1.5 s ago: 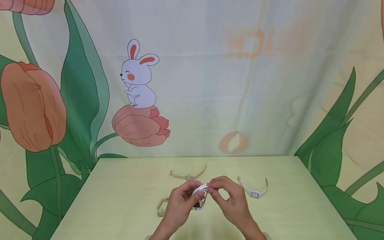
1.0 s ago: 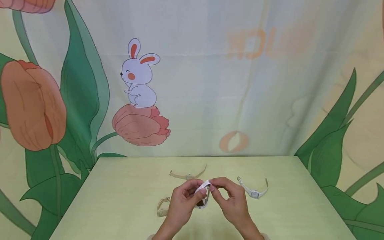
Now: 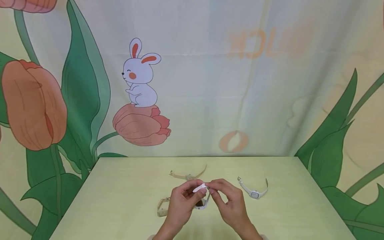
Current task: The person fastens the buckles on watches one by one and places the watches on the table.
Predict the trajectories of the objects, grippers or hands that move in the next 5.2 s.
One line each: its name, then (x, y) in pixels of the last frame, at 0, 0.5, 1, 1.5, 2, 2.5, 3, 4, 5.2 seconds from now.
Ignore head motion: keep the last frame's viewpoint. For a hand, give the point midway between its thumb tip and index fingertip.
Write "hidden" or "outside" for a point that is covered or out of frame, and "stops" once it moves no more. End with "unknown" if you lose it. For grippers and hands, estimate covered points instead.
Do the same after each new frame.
white wristwatch: (202, 196) (203, 194) (207, 195) (208, 195) (206, 196) (204, 193) (202, 195) (204, 195) (210, 190)
left hand: (200, 179) (201, 177) (201, 184) (198, 188) (197, 184) (196, 183) (197, 184) (195, 181) (201, 176)

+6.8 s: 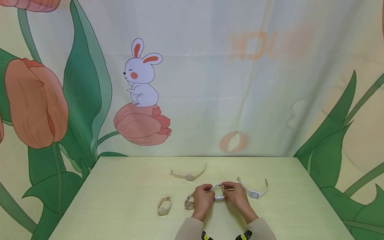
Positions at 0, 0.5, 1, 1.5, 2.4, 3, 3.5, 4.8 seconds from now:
left hand: (206, 183) (206, 180) (204, 176) (203, 172) (231, 176) (235, 179) (237, 183) (236, 177)
right hand: (216, 181) (217, 180) (221, 175) (230, 174) (250, 179) (254, 184) stops

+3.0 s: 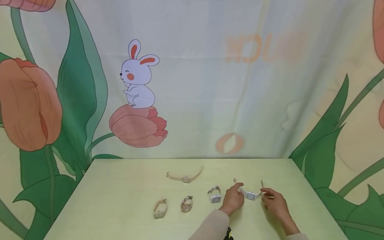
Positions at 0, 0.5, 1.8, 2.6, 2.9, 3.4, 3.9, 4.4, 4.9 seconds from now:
white wristwatch: (250, 195) (254, 194) (252, 202) (235, 195) (233, 194) (225, 191) (213, 191) (203, 194) (203, 198)
left hand: (231, 180) (234, 185) (232, 179) (216, 166) (215, 168) (205, 169) (195, 169) (187, 173) (188, 175)
right hand: (250, 185) (248, 186) (248, 185) (242, 172) (236, 170) (223, 168) (213, 170) (204, 174) (201, 177)

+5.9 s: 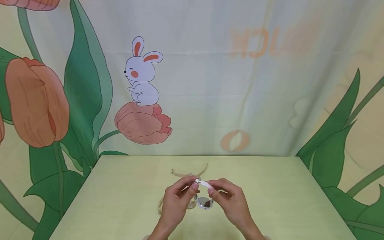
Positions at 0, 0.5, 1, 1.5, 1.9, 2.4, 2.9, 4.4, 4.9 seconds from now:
left hand: (193, 175) (196, 175) (193, 174) (194, 175) (197, 178) (203, 182) stops

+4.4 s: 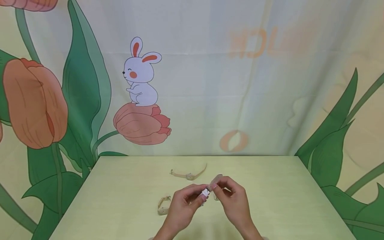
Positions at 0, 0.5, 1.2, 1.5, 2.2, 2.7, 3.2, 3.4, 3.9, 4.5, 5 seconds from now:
white wristwatch: (206, 193) (206, 192) (207, 192) (207, 193) (201, 199) (199, 198) (201, 198) (200, 198) (199, 196) (201, 199) (197, 196)
right hand: (205, 177) (205, 179) (203, 183) (202, 184) (199, 184) (198, 184) (199, 184) (199, 184) (200, 183) (201, 178) (206, 181)

